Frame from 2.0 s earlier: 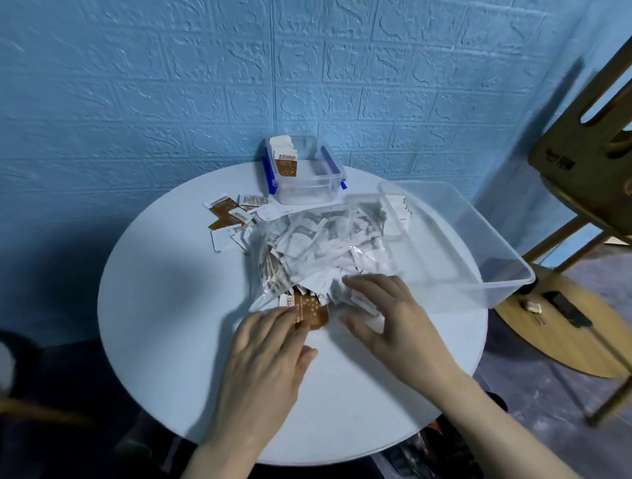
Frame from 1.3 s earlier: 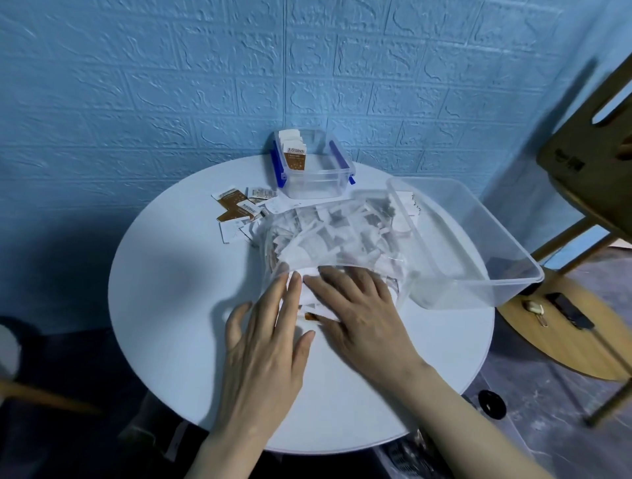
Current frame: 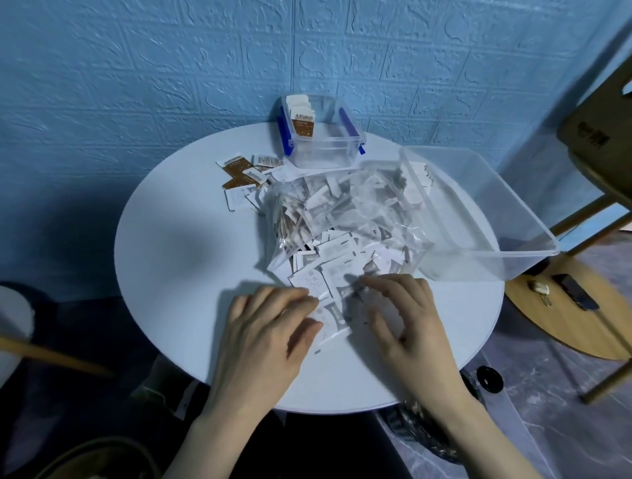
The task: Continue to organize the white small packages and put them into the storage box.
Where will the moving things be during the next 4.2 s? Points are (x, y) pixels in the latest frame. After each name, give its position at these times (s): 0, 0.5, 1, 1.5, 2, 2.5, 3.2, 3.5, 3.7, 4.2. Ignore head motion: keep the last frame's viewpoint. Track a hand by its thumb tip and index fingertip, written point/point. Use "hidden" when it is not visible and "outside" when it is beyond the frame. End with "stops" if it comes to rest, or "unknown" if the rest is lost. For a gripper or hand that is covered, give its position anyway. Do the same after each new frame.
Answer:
stack of white packets: (328, 322) (318, 320) (319, 320) (347, 319) (331, 320) (319, 323) (318, 321) (319, 316) (315, 319) (327, 327)
small white packet: hidden hidden hidden hidden (373, 292) (359, 304) (362, 310) (376, 310) (353, 321) hidden
left hand: (320, 318)/(316, 305) (324, 332)/(308, 302) (320, 328)/(312, 303) (339, 336)/(341, 305) (334, 327)/(323, 298) (314, 330)/(310, 301) (315, 323)/(311, 303) (306, 320)/(310, 315) (308, 321)/(310, 305) (318, 336)/(315, 316)
right hand: (367, 302)/(356, 277) (314, 342)/(324, 285) (311, 345)/(326, 294) (350, 332)/(344, 325) (348, 331)/(356, 324) (351, 326)/(368, 290) (356, 315)/(374, 297) (386, 308)/(389, 307) (362, 334)/(381, 337) (372, 324)/(381, 320)

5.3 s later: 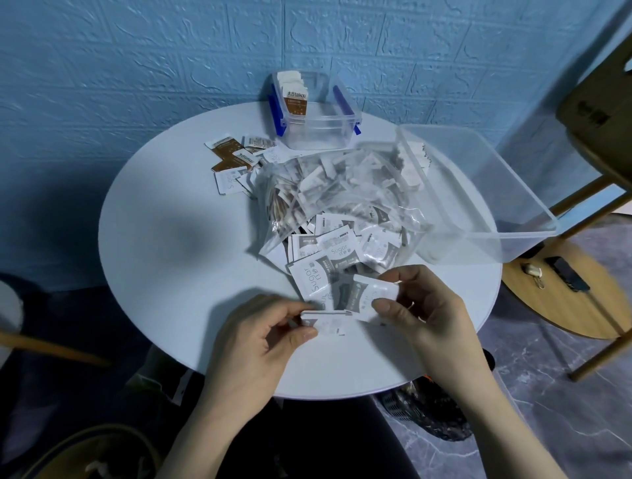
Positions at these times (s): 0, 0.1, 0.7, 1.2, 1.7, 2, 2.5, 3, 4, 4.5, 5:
small white packet: (372, 297) (361, 303) hidden hidden hidden hidden hidden hidden hidden hidden hidden
small white packet: hidden hidden hidden (323, 267) (363, 290) (364, 294) (375, 303) (360, 280) hidden hidden hidden
small white packet: hidden hidden hidden hidden (328, 293) (328, 293) (328, 293) (328, 293) (337, 284) (384, 259) (338, 296)
left hand: (315, 330)/(317, 300) (316, 330)/(315, 300) (316, 335)/(312, 308) (316, 335)/(318, 308) (317, 334)/(313, 309) (319, 336)/(316, 308) (317, 335)/(314, 308) (317, 334)/(317, 301) (324, 341)/(320, 308) stops
right hand: (373, 303)/(380, 284) (367, 306)/(369, 290) (333, 288)/(329, 270) (314, 289)/(297, 245) (369, 292)/(370, 287) (359, 310)/(361, 290) (367, 296)/(377, 292) (382, 286)/(384, 299) (349, 299)/(344, 277) (386, 273)/(392, 272) (351, 297)/(352, 300)

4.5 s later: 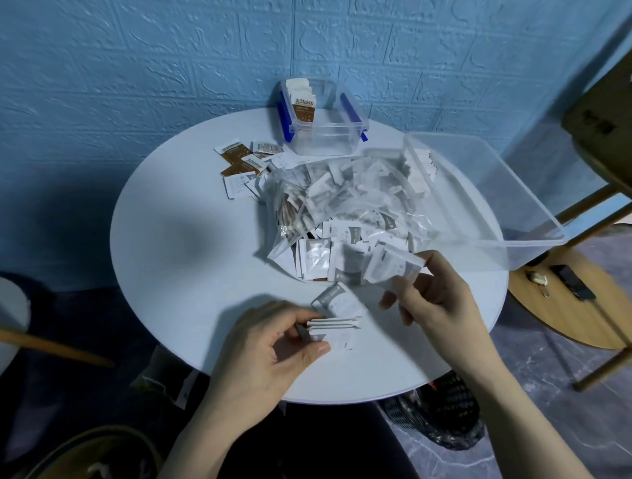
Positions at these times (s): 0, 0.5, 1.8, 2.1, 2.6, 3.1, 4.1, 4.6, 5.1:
stack of white packets: (334, 331) (335, 327) (343, 327) (344, 327) (436, 272) (452, 191) (431, 183) stops
small white packet: (392, 266) (346, 302) hidden hidden hidden hidden hidden hidden hidden
left hand: (332, 347)/(328, 309) (332, 343)/(328, 296) (341, 344)/(334, 319) (339, 343)/(335, 319) (425, 293)/(429, 251) (447, 255)/(447, 219) (428, 262)/(450, 220) stops
right hand: (393, 279)/(399, 278) (359, 302)/(359, 305) (343, 342)/(355, 332) (343, 341)/(348, 331) (440, 293)/(432, 272) (454, 197)/(453, 189) (425, 204)/(426, 175) (417, 204)/(419, 173) (424, 210)/(428, 188)

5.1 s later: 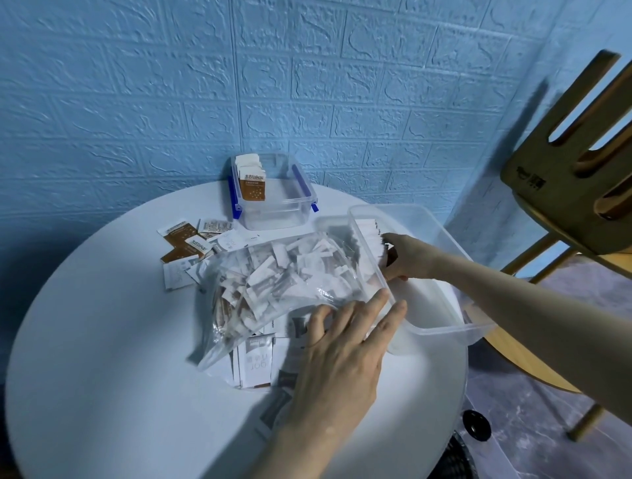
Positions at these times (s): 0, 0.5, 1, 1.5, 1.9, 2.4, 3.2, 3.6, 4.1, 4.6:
stack of white packets: hidden hidden hidden hidden (295, 358) (272, 442) (260, 472) (256, 456) (255, 448) (255, 461)
small white packet: hidden hidden hidden hidden hidden hidden (292, 420) (255, 434) hidden hidden
small white packet: hidden hidden hidden hidden hidden hidden hidden hidden (287, 351) (292, 413)
left hand: (379, 353)/(398, 304) (336, 402)/(349, 369) (274, 456)/(278, 428) (279, 471)/(286, 440) (284, 477)/(293, 439) (271, 468)/(256, 431) (254, 474)/(246, 456) (245, 468)/(240, 439) (245, 470)/(238, 441) (246, 473)/(237, 443)
right hand: (378, 281)/(379, 259) (399, 275)/(400, 234) (313, 394)/(312, 373) (299, 383)/(303, 347) (300, 371)/(298, 334) (278, 454)/(307, 475) (303, 421)/(311, 417) (280, 431)/(270, 436) (265, 376)/(269, 334) (291, 436)/(302, 406)

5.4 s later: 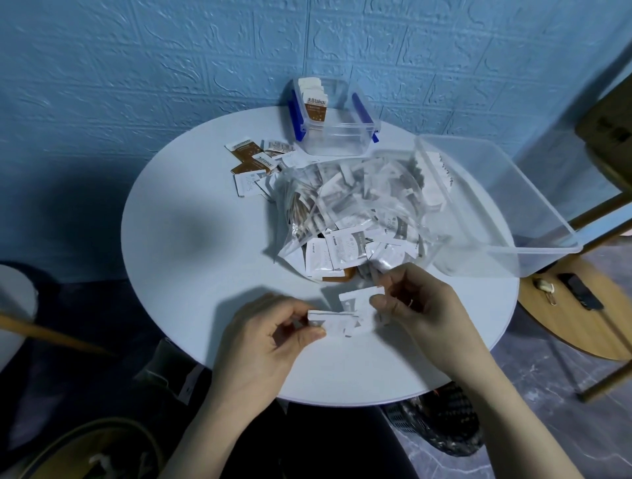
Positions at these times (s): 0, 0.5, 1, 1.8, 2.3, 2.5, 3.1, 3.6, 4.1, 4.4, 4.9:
small white packet: (362, 306) (338, 305) hidden hidden hidden hidden hidden hidden hidden hidden hidden
small white packet: hidden (344, 247) (346, 246) (372, 267) (352, 294) (339, 304) hidden hidden hidden hidden hidden
small white packet: hidden hidden hidden hidden (345, 259) (345, 259) (345, 259) (345, 259) (346, 263) (367, 260) (340, 302)
left hand: (326, 330)/(315, 312) (326, 329)/(317, 299) (328, 335)/(323, 306) (328, 330)/(322, 305) (328, 334)/(322, 289) (327, 334)/(324, 289) (330, 332)/(323, 299) (323, 329)/(318, 299) (330, 335)/(326, 299) (329, 334)/(325, 299) (332, 331)/(325, 279)
right hand: (372, 300)/(383, 297) (358, 310)/(360, 314) (357, 256)/(356, 229) (375, 260)/(381, 229) (367, 294)/(380, 299) (354, 314)/(360, 316) (337, 335)/(340, 310) (346, 311)/(340, 306) (349, 269)/(356, 248) (361, 267)/(379, 267) (357, 299)/(356, 317)

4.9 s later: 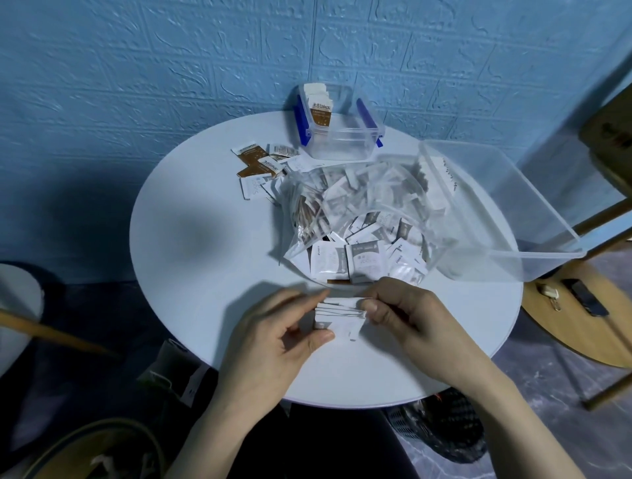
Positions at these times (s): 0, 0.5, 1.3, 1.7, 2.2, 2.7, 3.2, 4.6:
stack of white packets: (340, 319) (340, 316) (432, 280) (480, 202) (452, 200) (455, 198) (453, 201) (448, 203)
left hand: (337, 332)/(330, 281) (339, 340)/(332, 296) (425, 299)/(411, 267) (470, 280)/(474, 227) (456, 280)/(471, 230) (454, 280)/(471, 230) (454, 280)/(472, 230) (401, 300)/(407, 272)
right hand: (361, 301)/(361, 318) (346, 331)/(352, 314) (427, 296)/(425, 273) (479, 211)/(497, 208) (450, 212)/(461, 177) (447, 215)/(453, 206) (448, 220)/(445, 194) (446, 221)/(455, 166)

